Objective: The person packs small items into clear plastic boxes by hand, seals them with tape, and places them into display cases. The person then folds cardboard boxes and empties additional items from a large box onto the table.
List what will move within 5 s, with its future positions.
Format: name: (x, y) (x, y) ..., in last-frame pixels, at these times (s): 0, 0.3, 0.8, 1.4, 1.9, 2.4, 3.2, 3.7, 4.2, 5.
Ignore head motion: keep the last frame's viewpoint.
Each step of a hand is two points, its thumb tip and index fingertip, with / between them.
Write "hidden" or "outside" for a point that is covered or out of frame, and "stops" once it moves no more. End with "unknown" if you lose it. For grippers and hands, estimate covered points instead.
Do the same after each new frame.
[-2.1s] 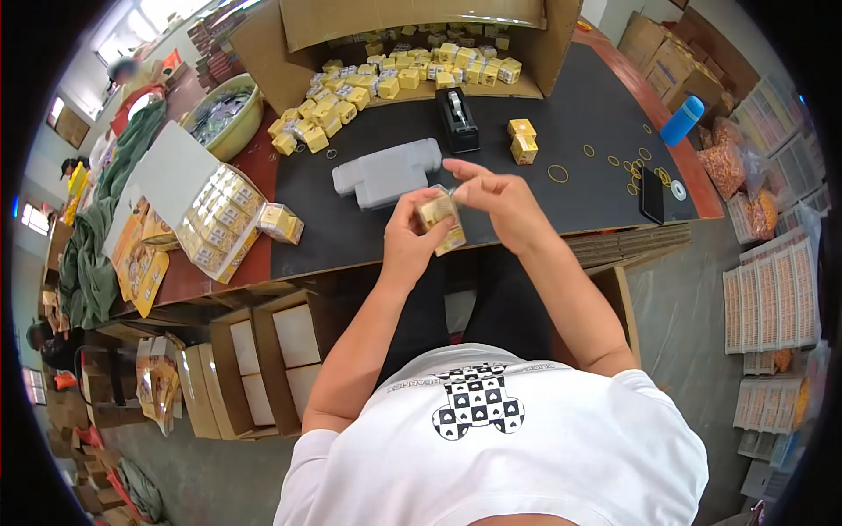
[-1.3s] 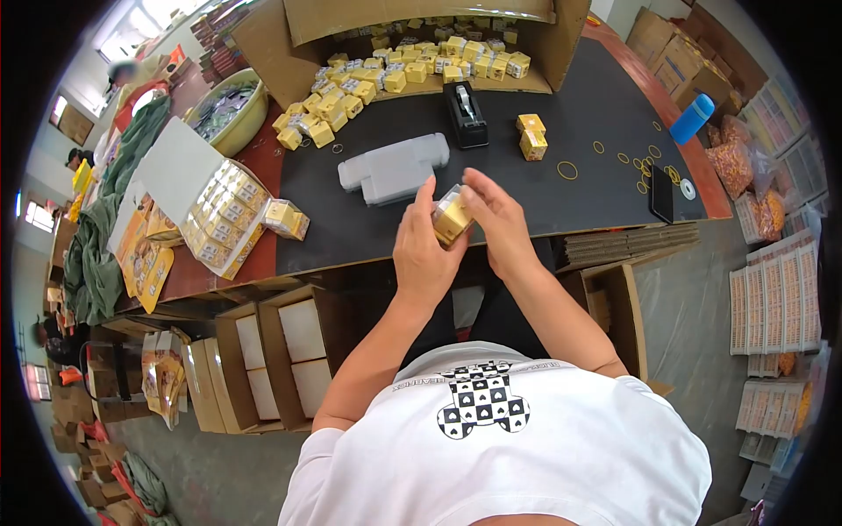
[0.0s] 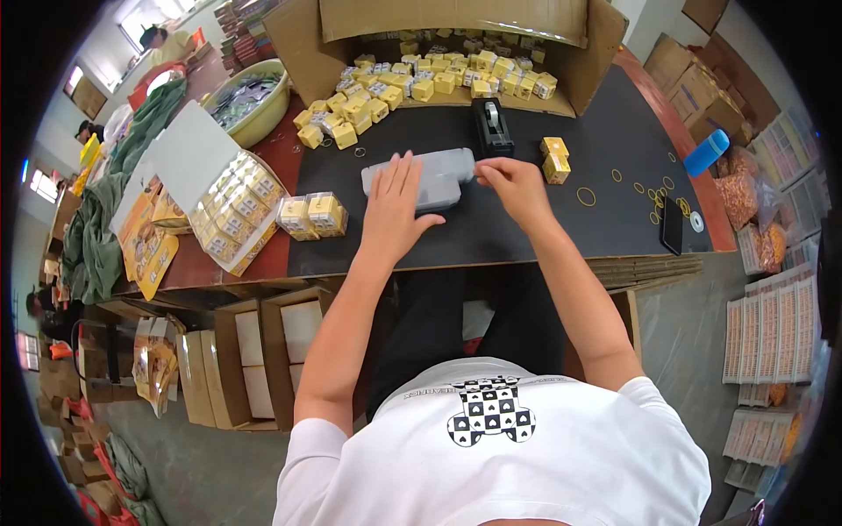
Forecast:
clear plastic folding box: (432, 176) (438, 173) (430, 174) (471, 199) (461, 252) (466, 254) (484, 257) (472, 243) (487, 248) (489, 257)
small yellow paper box: (556, 170) (556, 170) (556, 170) (556, 170) (555, 170) (522, 229) (490, 202) (485, 230) (482, 245) (486, 252)
left hand: (435, 216)/(418, 162) (426, 207)/(416, 151) (426, 199)/(414, 146) (468, 215)/(461, 189) (471, 261)/(467, 216) (476, 276)/(478, 219) (505, 275)/(491, 238) (484, 269)/(467, 226) (505, 276)/(489, 226) (512, 277)/(480, 226)
right hand: (484, 169)/(478, 167) (466, 152)/(465, 152) (434, 147)/(444, 132) (488, 234)/(481, 223) (571, 157)/(581, 158) (543, 223)/(525, 201) (508, 235)/(513, 179) (508, 255)/(489, 222) (505, 251)/(484, 232) (513, 258)/(500, 241)

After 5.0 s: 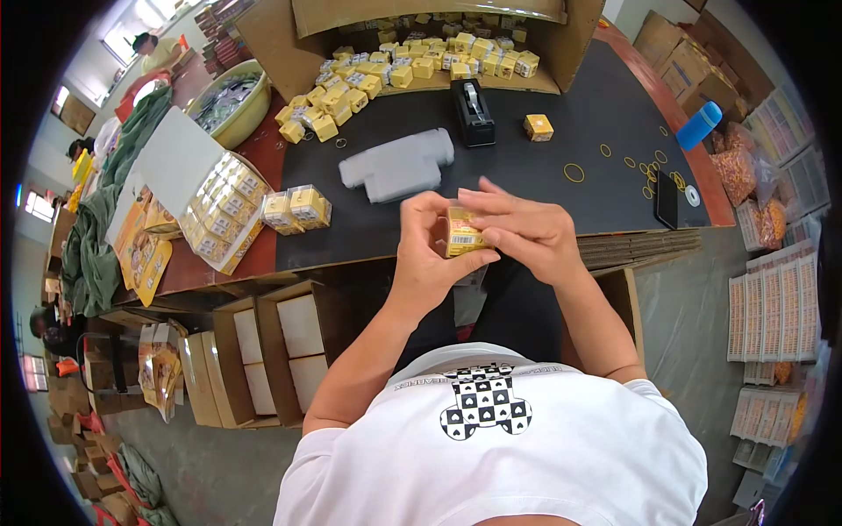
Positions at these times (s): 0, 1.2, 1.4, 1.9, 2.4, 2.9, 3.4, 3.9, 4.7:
clear plastic folding box: (463, 237) (460, 242) (457, 239) (454, 233) (426, 234) (425, 238) (433, 236) (442, 212) (443, 211)
small yellow paper box: (463, 233) (462, 237) (458, 236) (452, 232) (416, 223) (416, 226) (426, 226) (445, 213) (442, 206)
piece of clear tape: hidden hidden hidden hidden hidden hidden (484, 127) (486, 187) (457, 221)
left hand: (490, 257)/(453, 206) (485, 266)/(448, 202) (483, 264)/(444, 202) (479, 240)/(461, 197) (440, 230)/(430, 209) (441, 233)/(432, 214) (448, 231)/(438, 211) (460, 221)/(447, 195) (450, 225)/(445, 211)
right hand: (489, 237)/(474, 220) (478, 228)/(472, 210) (475, 225)/(467, 210) (470, 232)/(454, 222) (484, 118)/(488, 123) (488, 129)/(490, 130) (490, 134)/(491, 139) (494, 194)/(489, 200) (457, 217)/(460, 236)

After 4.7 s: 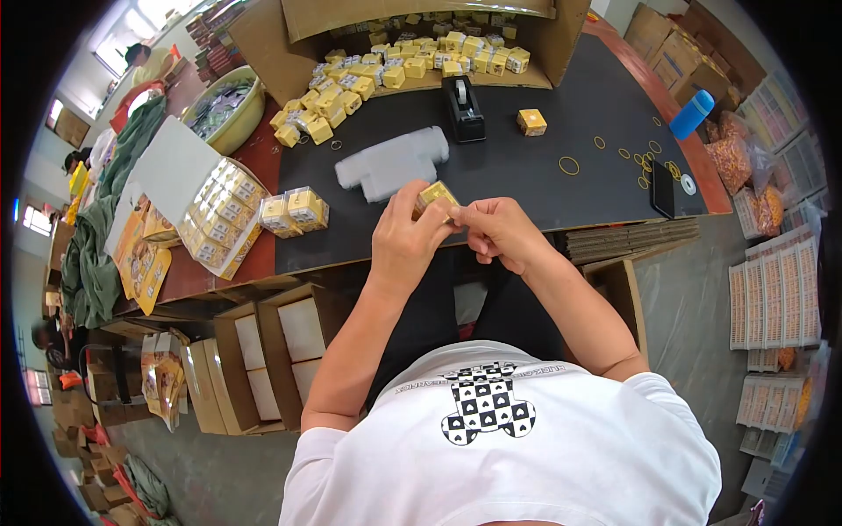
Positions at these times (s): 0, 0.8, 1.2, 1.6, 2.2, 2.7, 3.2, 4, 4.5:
clear plastic folding box: (439, 206) (437, 214) (453, 223) (426, 209) (425, 215) (426, 208) (480, 272) (432, 233) (420, 236)
small yellow paper box: (438, 200) (429, 198) (451, 226) (426, 216) (425, 221) (428, 215) (461, 269) (427, 247) (423, 247)
yellow keyboard keychain toy: hidden hidden hidden hidden (500, 65) (516, 97) (490, 197) (491, 176) (492, 159)
left hand: (447, 220)/(442, 206) (449, 215)/(420, 185) (459, 241)/(450, 194) (440, 232)/(421, 197) (438, 237)/(420, 207) (445, 238)/(426, 197) (473, 282)/(489, 244) (442, 271)/(432, 227) (435, 245)/(416, 212)
right hand: (454, 212)/(457, 231) (449, 231)/(454, 211) (477, 232)/(453, 198) (514, 93)/(515, 94) (502, 74)/(498, 57) (519, 105)/(498, 73) (507, 202)/(455, 173) (497, 199)/(493, 161) (500, 180)/(487, 158)

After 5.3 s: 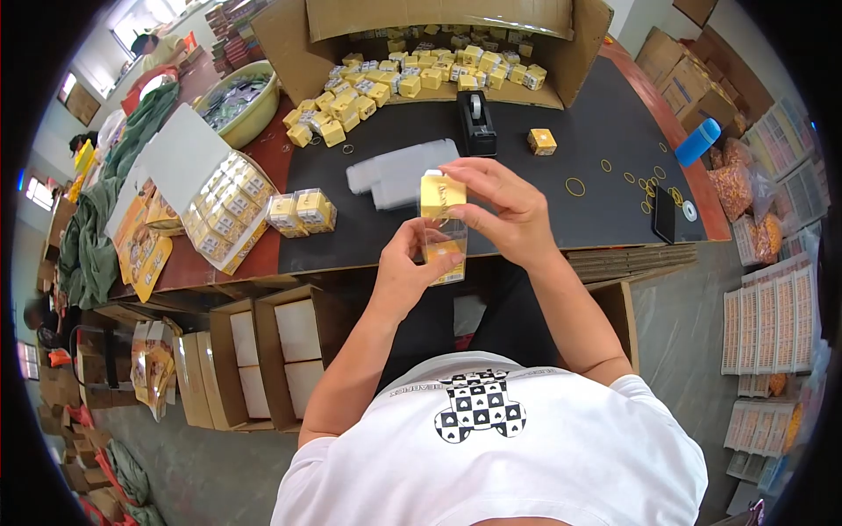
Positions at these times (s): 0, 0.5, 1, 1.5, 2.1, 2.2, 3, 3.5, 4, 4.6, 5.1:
clear plastic folding box: (445, 250) (439, 246) (450, 251) (455, 255) (462, 263) (462, 262) (456, 253) (450, 250) (453, 255) (447, 246) (450, 218)
small yellow paper box: (446, 262) (440, 259) (456, 272) (460, 276) (462, 283) (462, 282) (458, 273) (453, 271) (454, 277) (455, 270) (455, 231)
yellow keyboard keychain toy: (442, 196) (435, 227) (449, 242) (454, 244) (462, 255) (462, 254) (456, 246) (450, 242) (454, 248) (443, 238) (449, 213)
left hand: (458, 260)/(439, 226) (452, 261)/(426, 218) (466, 276)/(432, 223) (467, 272)/(443, 216) (471, 285)/(455, 231) (471, 281)/(455, 226) (471, 274)/(449, 217) (464, 275)/(442, 218) (469, 277)/(447, 221) (464, 269)/(443, 217) (454, 243)/(443, 216)
right hand: (456, 215)/(446, 177) (452, 237)/(436, 208) (470, 245)/(462, 231) (477, 259)/(463, 238) (477, 252)/(467, 234) (477, 245)/(467, 227) (473, 233)/(464, 219) (467, 237)/(456, 223) (470, 232)/(461, 222) (458, 238)/(447, 226) (509, 138)/(505, 141)

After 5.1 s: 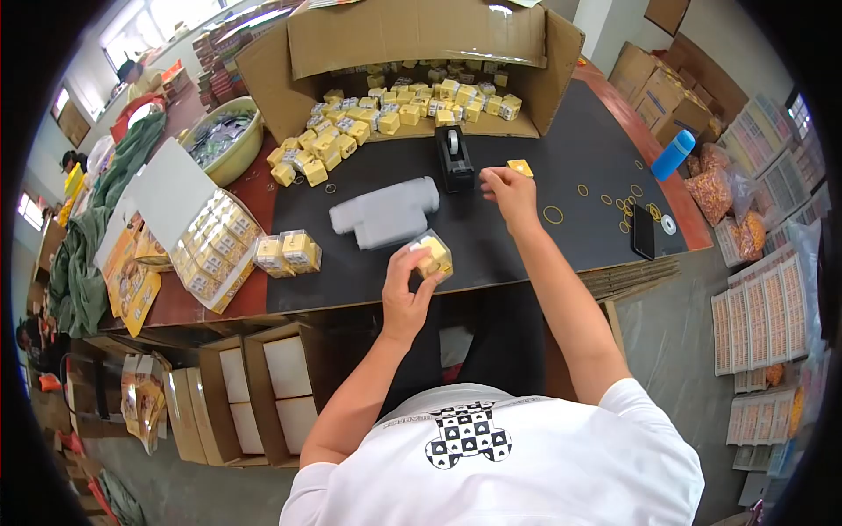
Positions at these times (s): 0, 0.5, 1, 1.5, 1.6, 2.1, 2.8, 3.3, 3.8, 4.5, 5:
clear plastic folding box: (432, 256) (430, 258) (430, 258) (430, 258) (429, 257) (431, 259) (428, 258) (447, 250) (445, 257) (339, 255) (323, 241)
small yellow paper box: (437, 268) (434, 269) (433, 270) (432, 270) (432, 270) (432, 268) (430, 269) (446, 259) (442, 268) (344, 257) (326, 249)
yellow keyboard keychain toy: (430, 251) (430, 255) (430, 254) (430, 254) (429, 254) (428, 253) (425, 252) (443, 244) (444, 251) (366, 241) (318, 235)
piece of clear tape: hidden hidden hidden hidden hidden (466, 179) (476, 201) (467, 262) hidden hidden hidden
right hand: (486, 172)/(482, 176) (461, 157)/(464, 159) (466, 178)/(468, 177) (465, 182)/(469, 176) (464, 180)/(468, 175) (469, 183)/(469, 179) (483, 207)/(484, 206) (466, 254)/(469, 268) (458, 264)/(468, 275) (446, 254)/(434, 256) (459, 202)/(449, 203)

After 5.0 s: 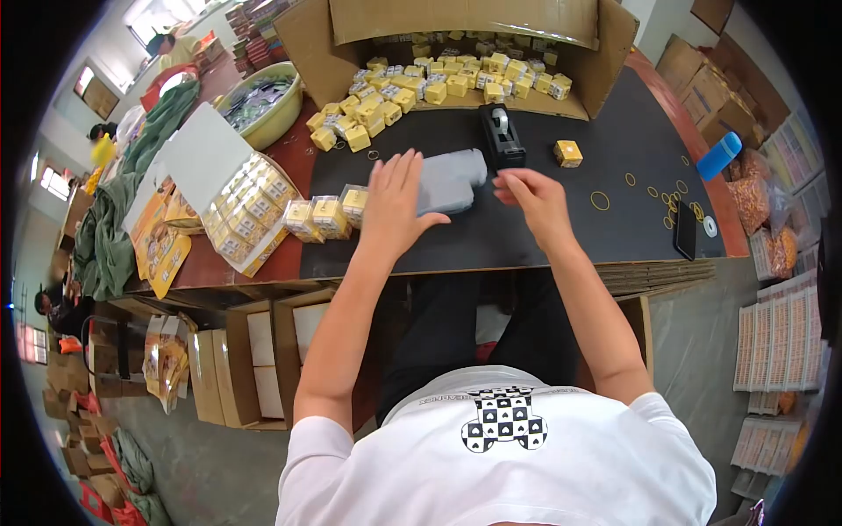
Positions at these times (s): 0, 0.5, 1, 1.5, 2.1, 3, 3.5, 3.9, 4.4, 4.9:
clear plastic folding box: (445, 178) (448, 181) (400, 131) (498, 238) (497, 256) (479, 244) (498, 244) (505, 239) (508, 258) (509, 259)
small yellow paper box: (568, 154) (568, 154) (568, 154) (544, 168) (527, 209) (504, 215) (501, 241) (502, 242) (504, 248) (507, 257)
left hand: (443, 208)/(424, 159) (441, 212)/(430, 155) (425, 151)/(404, 119) (505, 267)/(504, 216) (514, 294)/(510, 248) (510, 274)/(468, 231) (516, 279)/(483, 227) (521, 280)/(497, 227) (526, 272)/(499, 223) (523, 281)/(501, 243)
right hand: (510, 177)/(499, 178) (449, 164)/(457, 153) (580, 125)/(582, 125) (548, 183)/(551, 156) (533, 236)/(541, 199) (513, 241)/(509, 205) (515, 258)/(496, 234) (517, 250)/(496, 230) (519, 247)/(506, 230) (528, 255)/(522, 234)

